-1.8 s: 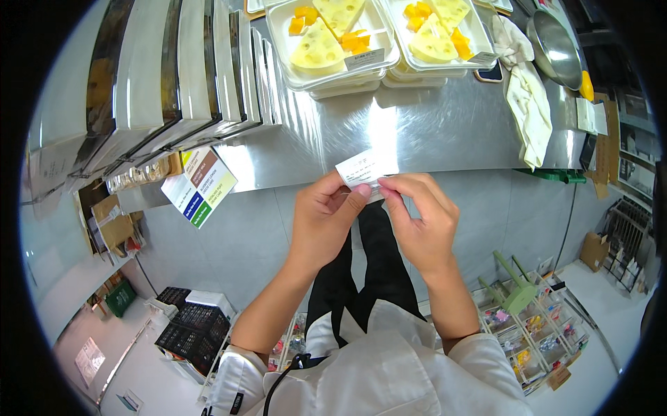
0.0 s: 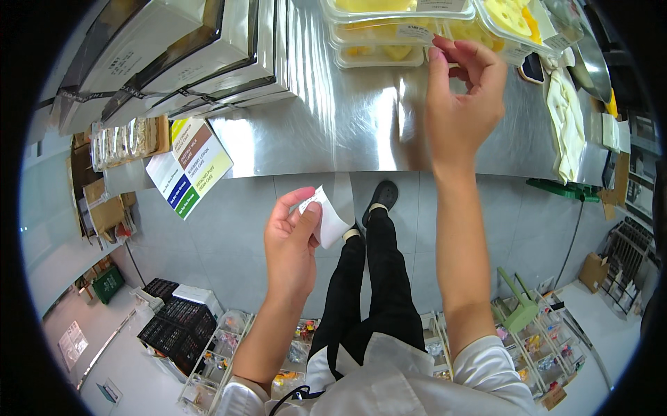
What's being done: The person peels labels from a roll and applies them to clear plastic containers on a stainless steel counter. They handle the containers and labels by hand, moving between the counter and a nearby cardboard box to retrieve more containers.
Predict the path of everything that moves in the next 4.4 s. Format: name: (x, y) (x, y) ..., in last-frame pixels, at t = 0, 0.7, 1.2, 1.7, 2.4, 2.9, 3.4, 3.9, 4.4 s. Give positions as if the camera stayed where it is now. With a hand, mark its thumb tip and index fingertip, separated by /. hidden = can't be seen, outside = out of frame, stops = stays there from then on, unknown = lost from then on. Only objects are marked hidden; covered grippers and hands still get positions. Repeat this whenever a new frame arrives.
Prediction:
white label strip: (327, 216) (331, 203) (335, 191) (356, 203) (355, 198) (360, 204) (325, 200) stops
small printed label: hidden hidden hidden hidden hidden (364, 233) (405, 72) (400, 58) (401, 56)
left hand: (312, 203)/(309, 190) (318, 191)/(312, 177) (340, 180)/(314, 144) (358, 204)/(340, 161) (360, 212)/(341, 171) (349, 207)/(345, 175) (332, 205)/(313, 174) stops
right hand: (435, 52)/(456, 44) (394, 131)/(409, 97) (365, 213)/(362, 192) (374, 195)/(375, 178) (378, 202)/(383, 195) (390, 224)/(396, 216) (418, 82)/(431, 74) (415, 73)/(428, 63) (388, 95)/(417, 68)

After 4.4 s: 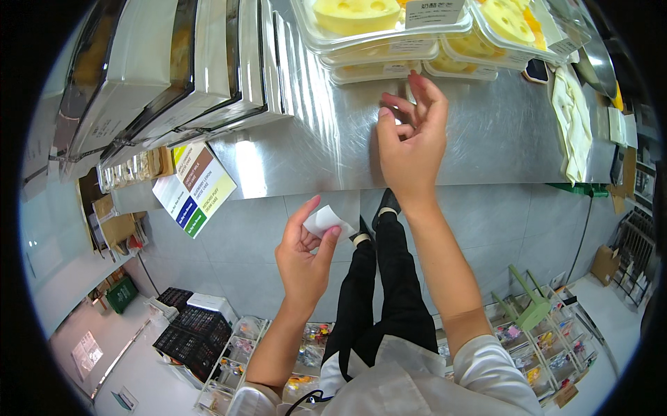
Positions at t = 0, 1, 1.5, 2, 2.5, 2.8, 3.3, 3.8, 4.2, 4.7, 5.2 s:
white label strip: (327, 223) (258, 324) outside (558, 413) hidden hidden (636, 301) hidden hidden (653, 258) (650, 264)
left hand: (335, 228)/(315, 198) (163, 294)/(157, 274) outside (584, 391)/(568, 399) (618, 354)/(627, 336) (627, 332)/(626, 326) unknown
right hand: (386, 111)/(415, 80) (350, 353)/(347, 346) outside (570, 414)/(567, 409) unknown

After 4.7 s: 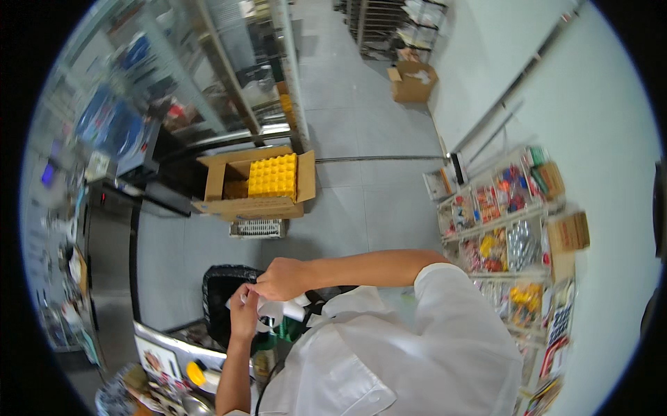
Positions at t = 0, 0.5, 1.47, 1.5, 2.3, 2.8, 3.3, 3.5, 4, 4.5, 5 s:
white label strip: (283, 308) (311, 250) (390, 242) (374, 235) outside outside outside outside outside hidden hidden
torn white backing paper: hidden (241, 301) (238, 304) (229, 304) (244, 395) hidden hidden hidden hidden hidden hidden
left hand: (255, 290)/(259, 295) (192, 268)/(198, 269) (241, 297)/(233, 303) (244, 292)/(238, 296) outside outside outside outside outside unknown
right hand: (266, 295)/(268, 291) (308, 240)/(314, 241) (405, 221)/(406, 226) (391, 225)/(393, 229) (268, 388)/(257, 383) outside outside outside outside unknown

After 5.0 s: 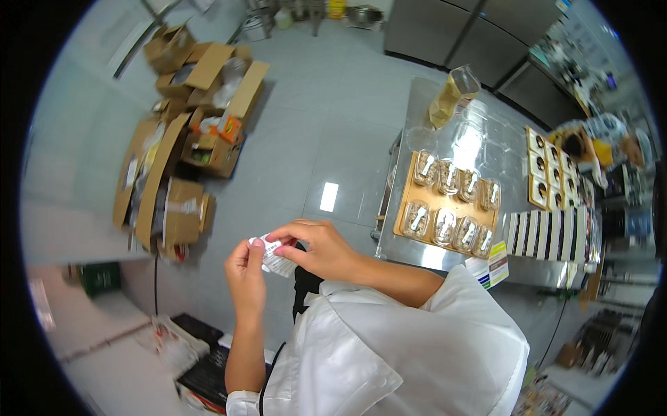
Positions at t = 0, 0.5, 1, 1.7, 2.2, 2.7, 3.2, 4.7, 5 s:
white label strip: (275, 256) (327, 80) (384, 9) (461, 22) (492, 66) (482, 92) hidden (482, 92) (483, 90)
small printed label: hidden hidden hidden hidden (469, 85) (467, 105) (467, 106) hidden hidden
left hand: (263, 240)/(270, 248) (324, 82)/(319, 89) (387, 5)/(384, 8) (467, 28)/(465, 31) (491, 67)/(496, 77) (482, 104)/(485, 114) (476, 106)/(477, 115) (482, 96)/(481, 108) (484, 99)/(482, 108)
right hand: (282, 248)/(275, 235) (329, 92)/(333, 86) (389, 10)/(392, 7) (460, 22)/(463, 19) (468, 86)/(468, 86) (463, 101)/(462, 99) (464, 104)/(463, 103) (477, 86)/(480, 88) (478, 82)/(481, 82)

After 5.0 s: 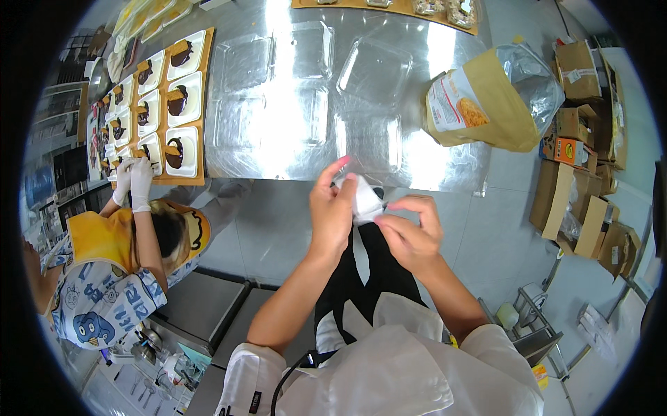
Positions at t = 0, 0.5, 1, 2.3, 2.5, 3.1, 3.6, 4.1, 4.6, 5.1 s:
white label strip: (363, 200) (352, 195) (351, 190) (346, 159) (345, 158) (342, 152) (309, 145) (295, 191) (253, 192) (254, 141)
small printed label: hidden (378, 114) (380, 106) (392, 82) (392, 80) hidden hidden hidden hidden hidden
small printed label: hidden hidden hidden hidden hidden hidden hidden hidden (289, 164) (303, 141)
clear plastic lid: (375, 72) (375, 72) (379, 55) (380, 51) (380, 52) (374, 55) stops
left hand: (354, 177)/(349, 160) (349, 183)/(329, 162) (349, 183)/(341, 162) (362, 98)/(379, 64) (359, 98)/(378, 63) (357, 88)/(377, 57) (302, 117)/(305, 76) (291, 170)/(287, 144) (251, 174)/(253, 135) (270, 162)/(284, 125)
right hand: (386, 213)/(388, 207) (388, 129)/(393, 117) (392, 114)/(395, 107) (407, 95)/(405, 91) (405, 99)/(403, 93) (380, 131)/(380, 116) (357, 168)/(360, 135) (310, 191)/(305, 181) (302, 165)/(308, 160) (309, 158)/(321, 146)

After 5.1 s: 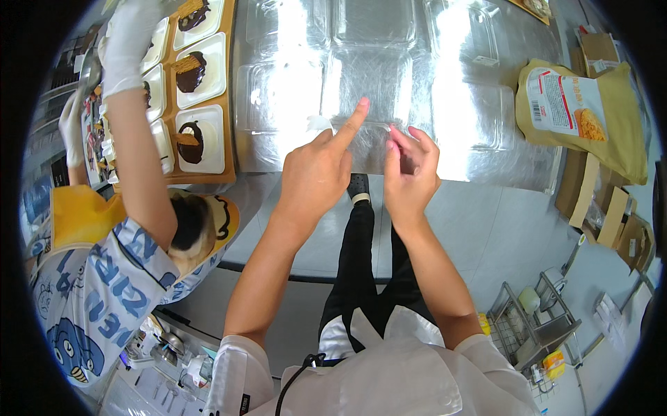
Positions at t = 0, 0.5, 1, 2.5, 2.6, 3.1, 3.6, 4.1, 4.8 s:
white label strip: (319, 125) (330, 124) (351, 189) (362, 186) (370, 183) (335, 148) (350, 170) stops
small printed label: hidden hidden hidden hidden hidden (437, 110) (403, 50) (401, 50) (400, 35)
left hand: (340, 152)/(366, 104) (348, 150)/(372, 103) (346, 145)/(341, 113) (364, 150)/(360, 125) (372, 149)/(369, 123) (350, 168)/(361, 106) (371, 181)/(371, 128) (371, 185)/(373, 130) (369, 191)/(374, 129)
right hand: (390, 147)/(406, 133) (391, 160)/(401, 142) (372, 204)/(371, 187) (389, 194)/(385, 181) (396, 190)/(394, 182) (454, 116)/(458, 110) (421, 58)/(420, 53) (418, 54)/(417, 47) (416, 45)/(416, 34)

